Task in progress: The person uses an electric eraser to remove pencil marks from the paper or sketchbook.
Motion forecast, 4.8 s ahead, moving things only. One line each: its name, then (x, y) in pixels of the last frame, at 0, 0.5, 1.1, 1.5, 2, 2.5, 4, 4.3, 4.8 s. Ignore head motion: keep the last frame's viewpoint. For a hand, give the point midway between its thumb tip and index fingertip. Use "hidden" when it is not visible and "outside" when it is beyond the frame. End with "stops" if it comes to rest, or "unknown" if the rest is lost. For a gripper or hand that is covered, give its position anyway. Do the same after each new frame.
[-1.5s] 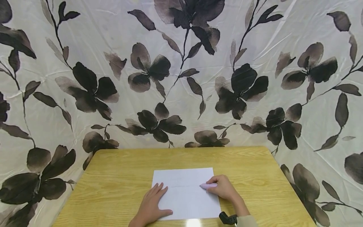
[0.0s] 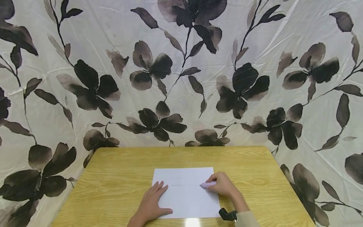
lavender electric eraser: (208, 185) (207, 184) (206, 183) (205, 183) (204, 184) (203, 182) (204, 183) (201, 182) (201, 182)

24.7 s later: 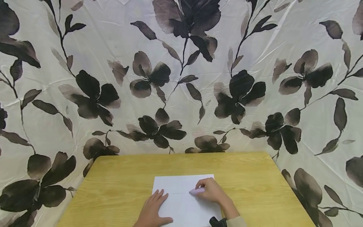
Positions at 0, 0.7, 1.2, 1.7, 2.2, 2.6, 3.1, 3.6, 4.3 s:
lavender electric eraser: (197, 191) (193, 193) (194, 192) (193, 191) (193, 190) (193, 191) (193, 191) (193, 190) (189, 189)
right hand: (191, 191) (187, 192) (186, 192) (185, 191) stops

